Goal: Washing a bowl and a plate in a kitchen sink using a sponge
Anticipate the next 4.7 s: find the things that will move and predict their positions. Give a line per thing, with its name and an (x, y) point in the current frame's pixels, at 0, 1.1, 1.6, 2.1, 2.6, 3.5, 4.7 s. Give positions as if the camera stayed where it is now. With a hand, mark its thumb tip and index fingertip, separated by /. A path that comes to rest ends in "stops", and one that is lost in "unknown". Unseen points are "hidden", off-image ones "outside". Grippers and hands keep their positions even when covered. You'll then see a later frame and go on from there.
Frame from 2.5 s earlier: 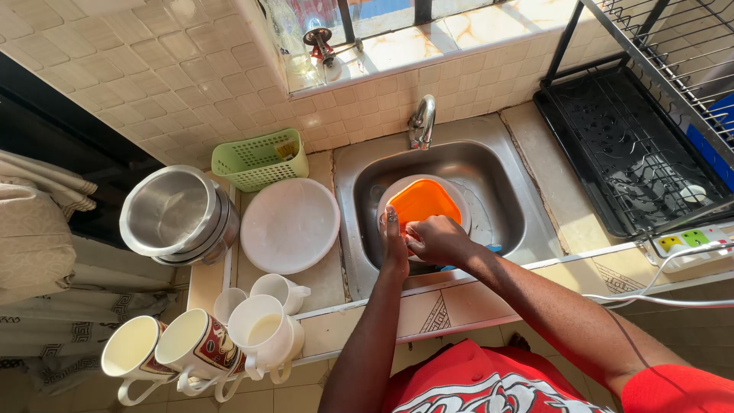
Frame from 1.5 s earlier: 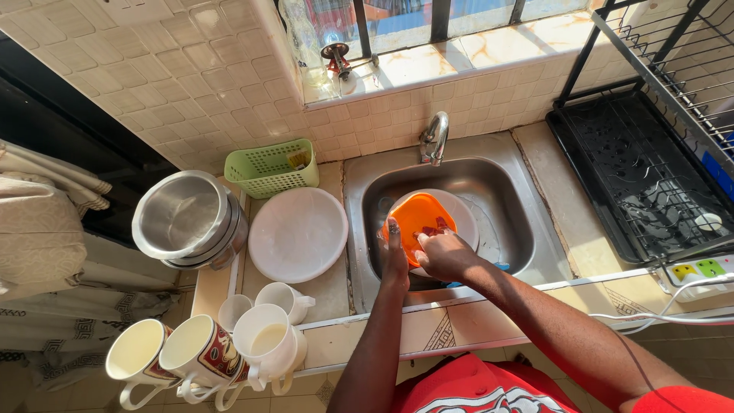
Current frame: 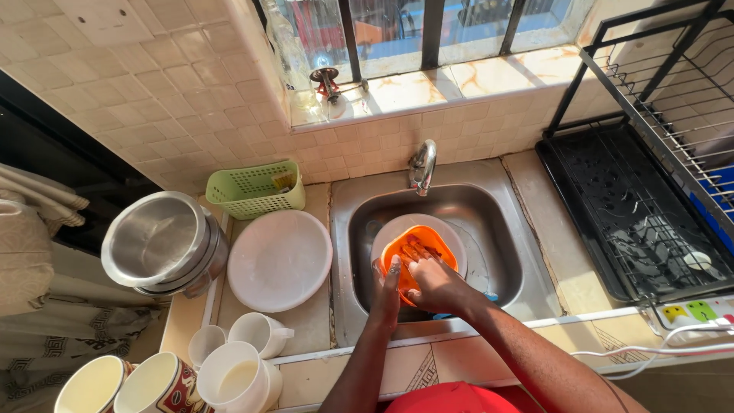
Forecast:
orange plastic bowl: (417, 259) (423, 264) (434, 261) (434, 249) (426, 253) (421, 250) (406, 245)
purple scrubbing sponge: (415, 250) (420, 264) (420, 261) (421, 258) (415, 263) (415, 244) (408, 257)
left hand: (396, 252)/(395, 249) (401, 259)/(405, 255) (413, 257)/(408, 257) (412, 243)/(411, 240) (404, 243)/(405, 245) (396, 239)/(400, 242) (386, 236)/(386, 237)
right hand: (404, 294)/(414, 279) (413, 298)/(404, 275) (416, 287)/(411, 267) (420, 270)/(419, 254) (419, 280)/(413, 257) (413, 279)/(422, 266) (398, 273)/(420, 278)

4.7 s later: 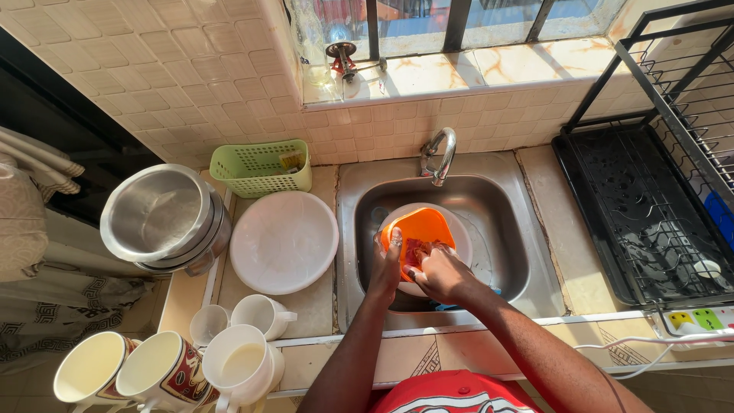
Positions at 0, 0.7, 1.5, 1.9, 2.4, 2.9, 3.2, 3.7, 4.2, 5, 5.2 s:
orange plastic bowl: (419, 239) (430, 246) (423, 244) (428, 245) (424, 242) (411, 231) (413, 240) (419, 277) (404, 267) (396, 249) (398, 261)
purple scrubbing sponge: (417, 250) (416, 241) (419, 256) (417, 238) (411, 273) (471, 222) (455, 246) (412, 235) (401, 236) (392, 235) (390, 235)
left hand: (400, 229)/(397, 229) (403, 231)/(409, 234) (399, 229)/(399, 231) (400, 231)/(409, 233) (398, 225)/(407, 225) (383, 222)/(396, 222) (395, 234)/(399, 230) (414, 254)/(411, 246) (409, 255)/(408, 246) (391, 222)/(403, 229) (396, 237)/(403, 240)
right hand: (407, 266)/(428, 272) (402, 270)/(412, 262) (414, 274)/(428, 277) (412, 269)/(422, 260) (403, 290)/(407, 275) (478, 212)/(476, 204) (452, 234)/(451, 223) (413, 234)/(413, 243) (400, 244)/(398, 237) (394, 250)/(387, 231) (389, 239)/(385, 224)

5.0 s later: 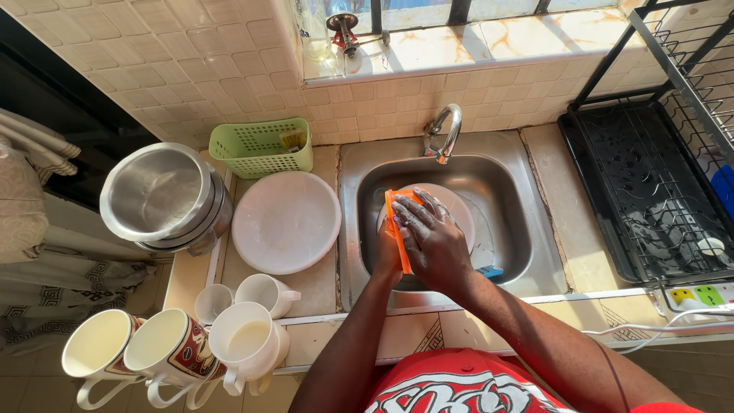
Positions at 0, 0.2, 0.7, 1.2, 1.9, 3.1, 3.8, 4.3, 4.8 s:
orange plastic bowl: (403, 229) (404, 241) (429, 254) (398, 246) (379, 236) (373, 234) (382, 232) (370, 228) (377, 232)
purple scrubbing sponge: (399, 214) (397, 214) (392, 214) (432, 226) (414, 212) hidden (394, 203) (395, 220) (390, 205)
left hand: (397, 202)/(409, 208) (402, 217)/(408, 221) (420, 230)/(427, 227) (418, 217)/(431, 210) (394, 232)/(408, 219) (382, 203)/(370, 185) (407, 225)/(371, 206) (386, 244)/(387, 213) (375, 257)/(375, 233)
right hand: (402, 229)/(394, 210) (397, 217)/(393, 203) (391, 211)/(388, 216) (408, 188)/(395, 204) (417, 211)/(404, 203) (365, 212)/(355, 196) (388, 195)/(374, 190) (385, 224)/(382, 197) (377, 211)/(380, 175)

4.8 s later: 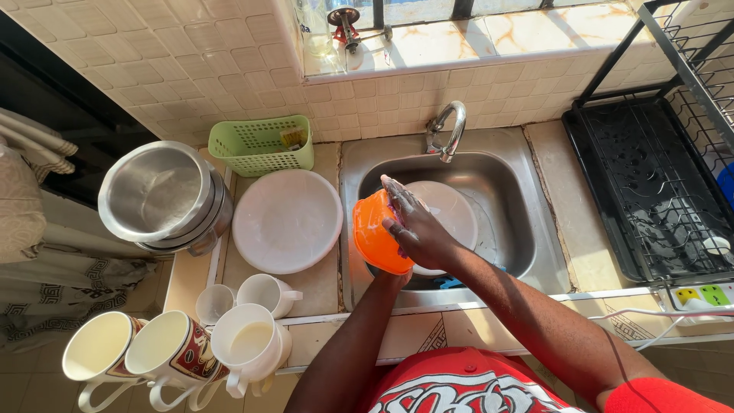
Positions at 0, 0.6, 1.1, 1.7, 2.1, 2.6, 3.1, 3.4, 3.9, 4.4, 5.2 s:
orange plastic bowl: (381, 233) (401, 236) (401, 230) (391, 209) (379, 189) (376, 176) (366, 163) (361, 159) (363, 156) (356, 152) (356, 152)
purple scrubbing sponge: (396, 209) (415, 216) (430, 227) (423, 237) (428, 251) (427, 269) stops
left hand: (379, 259)/(378, 234) (374, 267)/(371, 248) (400, 219)/(396, 205) (375, 214)/(363, 209) (378, 214)/(356, 211) (373, 197)/(361, 198) (362, 182)/(356, 179) (355, 180)/(352, 185) (367, 189)/(357, 182) (365, 189)/(353, 182) (385, 193)/(381, 192)
right hand: (382, 215)/(385, 177) (397, 188)/(389, 205) (424, 209)/(416, 205) (427, 218)/(411, 213) (433, 230)/(419, 232) (422, 251)/(411, 254) (420, 259)/(413, 262) stops

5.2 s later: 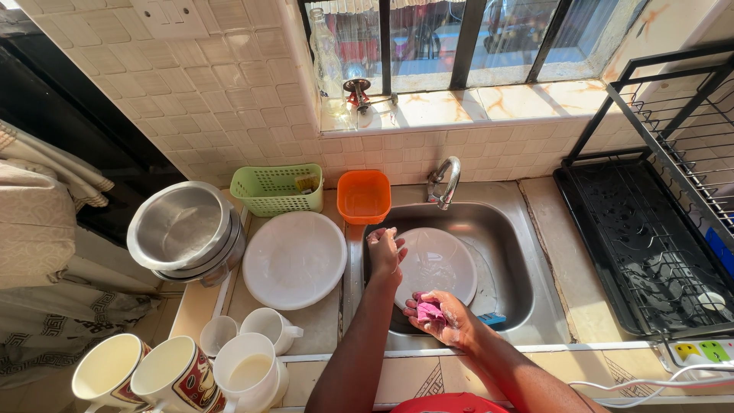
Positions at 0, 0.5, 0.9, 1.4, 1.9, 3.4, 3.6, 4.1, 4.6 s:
purple scrubbing sponge: (430, 311) (442, 287) (484, 257) (475, 268) (471, 272) (478, 262) stops
white plate: (430, 272) (430, 272) (433, 268) (435, 263) (435, 264) (440, 258) (437, 258) (436, 254) (443, 247)
left hand: (391, 231)/(387, 231) (404, 246)/(398, 248) (408, 249)/(398, 248) (411, 251)/(396, 250) (408, 252)/(394, 250) (402, 247)/(394, 245) (401, 248)/(395, 243) (398, 238)/(398, 231) (414, 230)/(409, 216)
right hand: (423, 299)/(416, 296) (440, 278)/(439, 278) (489, 253)/(489, 249) (471, 270)/(473, 263) (477, 269)/(468, 269) (483, 264)/(476, 261) stops

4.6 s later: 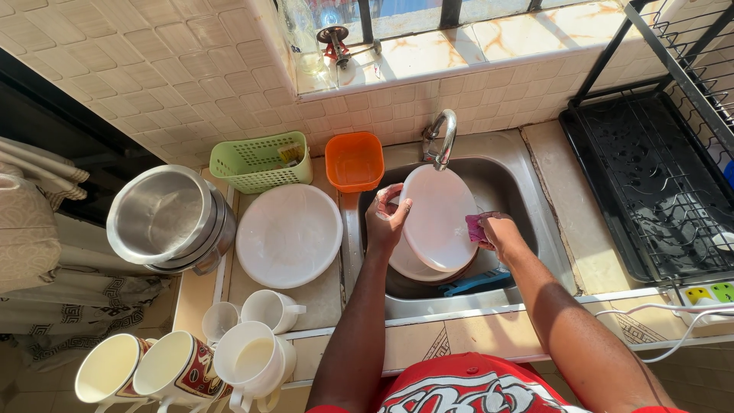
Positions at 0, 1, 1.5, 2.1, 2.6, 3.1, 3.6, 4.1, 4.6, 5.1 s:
purple scrubbing sponge: (477, 228) (474, 229) (474, 229) (485, 219) (494, 208) (492, 213) (490, 213) (486, 212) (483, 213) (451, 210)
left hand: (407, 200)/(400, 185) (413, 204)/(404, 190) (410, 201)/(401, 191) (415, 216)/(413, 214) (422, 224)/(416, 216) stops
right hand: (479, 222)/(479, 221) (476, 222)/(474, 219) (475, 224)/(475, 219) (494, 218)/(490, 212) (496, 209)/(501, 203) (492, 221)/(498, 202) (489, 221)/(498, 204) (484, 215)/(495, 201) (489, 209)/(492, 202) (460, 220)/(456, 212)

